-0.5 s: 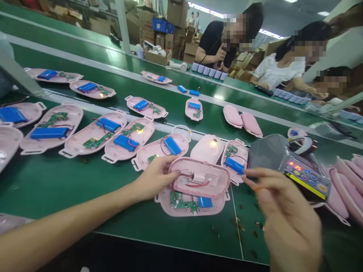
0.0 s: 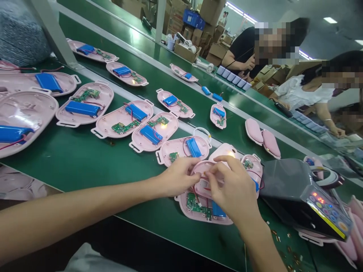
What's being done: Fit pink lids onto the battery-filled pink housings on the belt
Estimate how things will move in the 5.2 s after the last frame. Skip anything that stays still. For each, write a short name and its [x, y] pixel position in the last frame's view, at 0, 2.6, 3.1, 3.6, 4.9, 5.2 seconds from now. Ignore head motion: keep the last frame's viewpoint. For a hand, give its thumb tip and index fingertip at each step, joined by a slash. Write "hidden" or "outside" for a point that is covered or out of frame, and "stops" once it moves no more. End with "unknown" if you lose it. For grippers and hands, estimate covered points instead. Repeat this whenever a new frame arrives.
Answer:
pink lid with wires: hidden hidden hidden outside [256, 220] [238, 207]
pink housing with battery: [218, 116] hidden hidden [220, 220] [203, 220] [201, 221]

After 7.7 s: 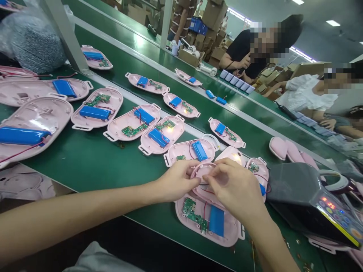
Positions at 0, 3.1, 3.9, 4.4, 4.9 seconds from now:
pink lid with wires: hidden hidden outside [260, 237] [252, 220]
pink housing with battery: [227, 133] hidden hidden [234, 261] [234, 261]

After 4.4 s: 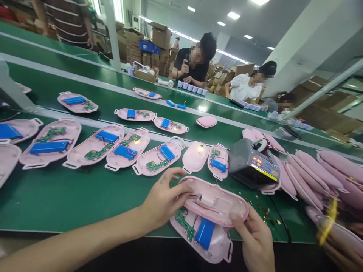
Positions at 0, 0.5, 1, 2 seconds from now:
pink lid with wires: [213, 202] [208, 193] [198, 188] [191, 187]
left hand: [184, 189]/[190, 194] [193, 190]/[193, 182] [190, 183]/[189, 185] [187, 184]/[192, 183]
right hand: [231, 215]/[229, 201] [227, 194]/[229, 181] [214, 182]/[213, 177] [192, 178]/[191, 183]

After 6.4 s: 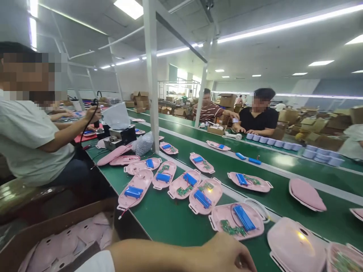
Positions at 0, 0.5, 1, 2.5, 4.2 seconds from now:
pink lid with wires: hidden hidden outside outside [272, 253]

